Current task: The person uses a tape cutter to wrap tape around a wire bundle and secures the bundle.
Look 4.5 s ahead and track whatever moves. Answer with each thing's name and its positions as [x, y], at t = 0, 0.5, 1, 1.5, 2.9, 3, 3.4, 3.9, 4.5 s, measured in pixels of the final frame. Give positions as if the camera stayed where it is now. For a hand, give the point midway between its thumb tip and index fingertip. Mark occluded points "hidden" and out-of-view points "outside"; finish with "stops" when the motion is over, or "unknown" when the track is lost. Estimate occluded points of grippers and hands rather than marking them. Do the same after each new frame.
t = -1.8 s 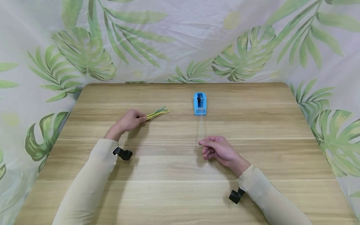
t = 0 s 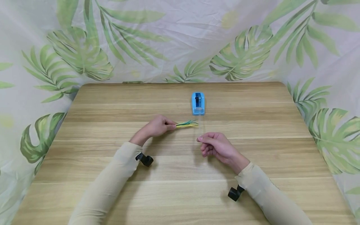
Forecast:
green and yellow wire bundle: [174, 126] [188, 131] [196, 132] [198, 134] stops
left hand: [170, 126] [184, 132] [191, 134] stops

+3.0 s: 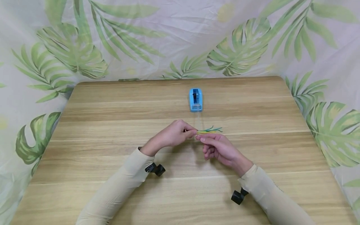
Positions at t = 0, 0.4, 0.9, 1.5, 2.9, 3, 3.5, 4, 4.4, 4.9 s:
right hand: [191, 139] [191, 139] [192, 138] [193, 142] [194, 138] [194, 138] [197, 139] [194, 139] [197, 136] [203, 125]

